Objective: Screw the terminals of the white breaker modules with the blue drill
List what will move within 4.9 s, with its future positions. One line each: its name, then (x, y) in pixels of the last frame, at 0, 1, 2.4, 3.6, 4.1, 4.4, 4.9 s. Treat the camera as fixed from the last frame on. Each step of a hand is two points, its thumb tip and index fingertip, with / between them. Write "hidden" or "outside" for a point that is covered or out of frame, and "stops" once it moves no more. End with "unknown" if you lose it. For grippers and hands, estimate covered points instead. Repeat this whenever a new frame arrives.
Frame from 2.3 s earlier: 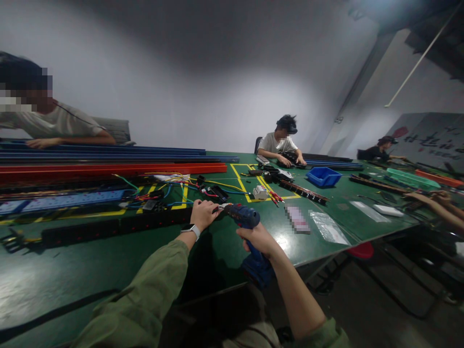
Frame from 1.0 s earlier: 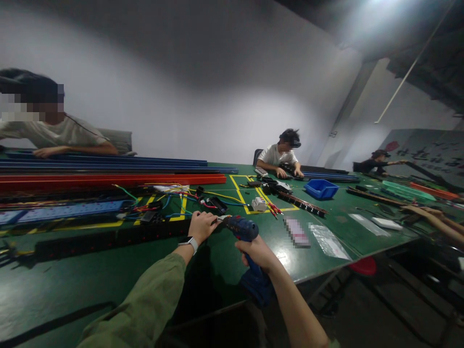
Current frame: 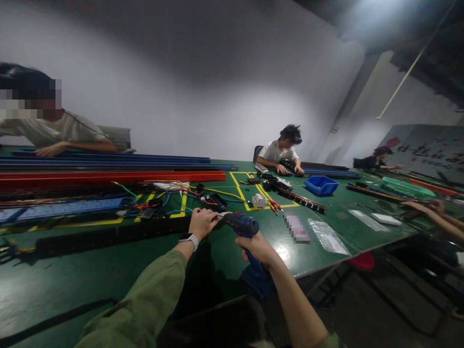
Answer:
blue cordless drill: (249, 246) (249, 246) (256, 252) (253, 217) stops
left hand: (220, 218)/(218, 217) (220, 218)/(219, 216) (220, 218)/(218, 216) (214, 215)/(215, 212) (212, 213)/(214, 212) stops
right hand: (237, 240)/(234, 232) (237, 240)/(237, 235) (244, 243)/(245, 241) unknown

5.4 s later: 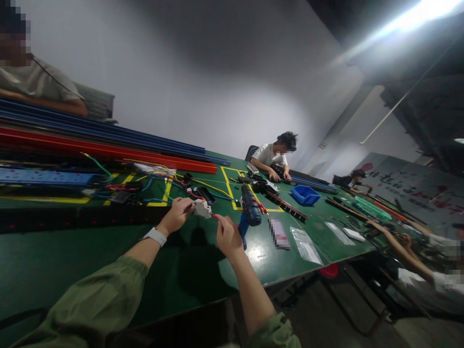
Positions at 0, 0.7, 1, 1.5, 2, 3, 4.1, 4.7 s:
blue cordless drill: (246, 217) (246, 217) (246, 217) (246, 217) (246, 217) (246, 217) (242, 251) (239, 249)
white breaker module: (202, 208) (201, 215) (201, 215) (201, 218) (201, 220) (202, 216) stops
left hand: (196, 207)/(196, 209) (199, 218)/(196, 214) (202, 220)/(197, 217) (204, 221)/(207, 218) (204, 223)/(212, 217) (204, 219)/(210, 215) (201, 217)/(208, 214) (200, 214)/(207, 212)
right hand: (222, 222)/(215, 214) (221, 221)/(214, 218) (220, 221)/(214, 217) (219, 217)/(213, 216) (217, 217)/(213, 212) (262, 240)/(265, 235) (230, 239)/(232, 240) (227, 243)/(229, 242)

